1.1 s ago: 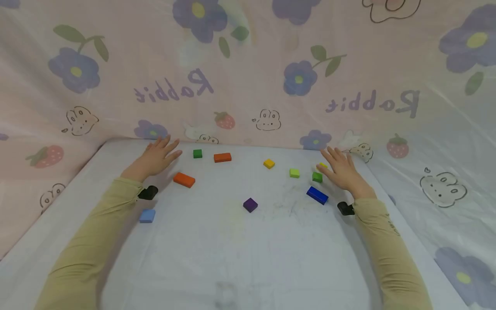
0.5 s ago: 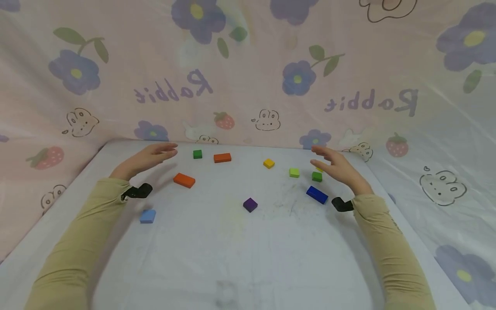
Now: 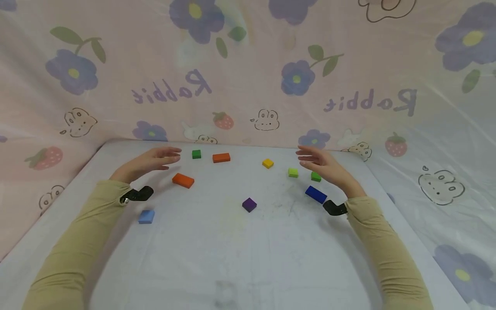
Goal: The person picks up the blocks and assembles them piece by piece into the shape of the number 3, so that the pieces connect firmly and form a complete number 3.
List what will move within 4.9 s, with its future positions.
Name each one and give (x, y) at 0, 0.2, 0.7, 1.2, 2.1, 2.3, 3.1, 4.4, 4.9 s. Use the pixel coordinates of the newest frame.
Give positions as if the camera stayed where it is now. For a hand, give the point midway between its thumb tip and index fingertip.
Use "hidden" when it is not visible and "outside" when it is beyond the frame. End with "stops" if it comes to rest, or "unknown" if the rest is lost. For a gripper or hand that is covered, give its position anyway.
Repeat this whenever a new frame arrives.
long orange block: (183, 180) (183, 180) (183, 180) (183, 180) (183, 180) (183, 180) (184, 180) (202, 174) (217, 180)
purple square block: (250, 205) (250, 205) (250, 205) (250, 205) (250, 205) (250, 205) (249, 206) (254, 194) (256, 185)
left hand: (180, 156) (182, 161) (185, 167) (186, 175) (184, 179) (184, 179) (183, 180) (202, 175) (218, 181)
right hand: (303, 156) (295, 160) (276, 176) (261, 191) (253, 201) (253, 202) (251, 204) (257, 196) (257, 187)

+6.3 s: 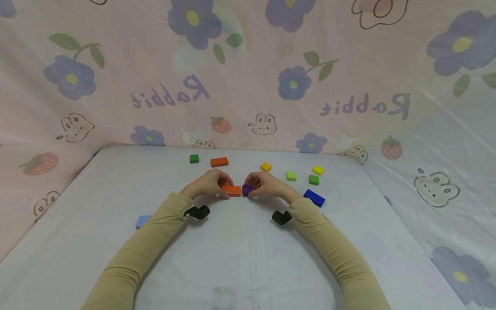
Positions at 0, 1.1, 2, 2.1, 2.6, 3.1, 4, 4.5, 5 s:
right hand: (249, 191) (248, 193) (251, 177) (254, 173) (266, 159) (272, 159) (269, 166) stops

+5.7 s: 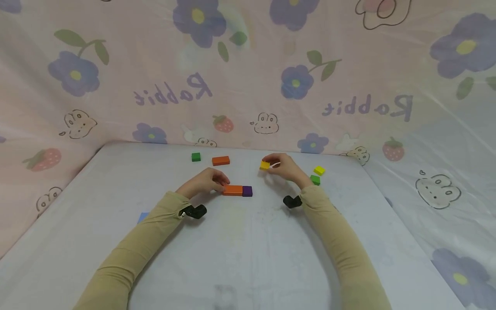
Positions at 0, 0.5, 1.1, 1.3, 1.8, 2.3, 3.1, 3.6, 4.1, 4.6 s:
golden yellow square block: (264, 165) (256, 172) (252, 178) (252, 179) stops
right hand: (267, 166) (258, 173) (254, 178) (254, 179) (253, 181) (253, 182) (253, 183) (252, 183) (253, 181) (264, 170)

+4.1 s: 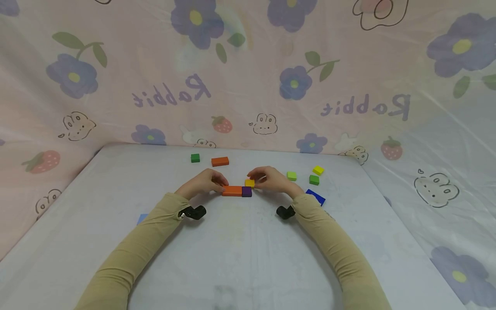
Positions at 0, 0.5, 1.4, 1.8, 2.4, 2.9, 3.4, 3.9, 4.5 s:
pale lime square block: (291, 176) (291, 176) (291, 176) (291, 176) (291, 176) (292, 176) (291, 175) (289, 172) (278, 182)
right hand: (253, 182) (263, 170) (285, 164) (290, 168) (292, 173) (292, 174) (293, 175) (290, 173) (280, 184)

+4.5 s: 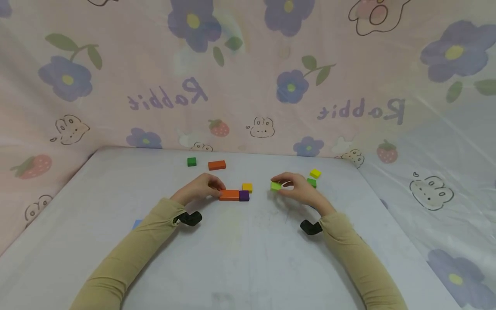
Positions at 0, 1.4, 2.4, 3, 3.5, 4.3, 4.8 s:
pale lime square block: (276, 186) (252, 205) stops
right hand: (278, 187) (253, 206) (253, 206) (251, 204) (251, 203) (254, 197) (267, 184)

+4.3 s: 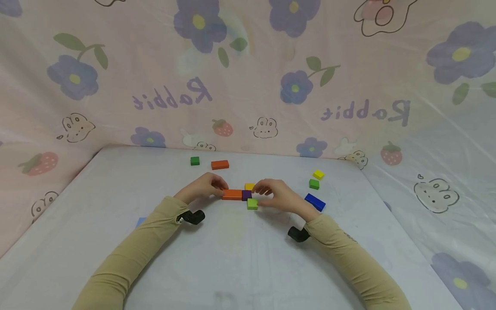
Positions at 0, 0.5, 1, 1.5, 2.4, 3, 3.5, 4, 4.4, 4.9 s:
bright green square block: hidden (314, 184) (314, 184) (314, 184) (314, 184) (315, 184) (314, 184) (314, 181) (305, 183) (291, 188)
right hand: (258, 198) (270, 185) (294, 169) (312, 171) (318, 182) (318, 184) (318, 183) (317, 181) (308, 184) (293, 189)

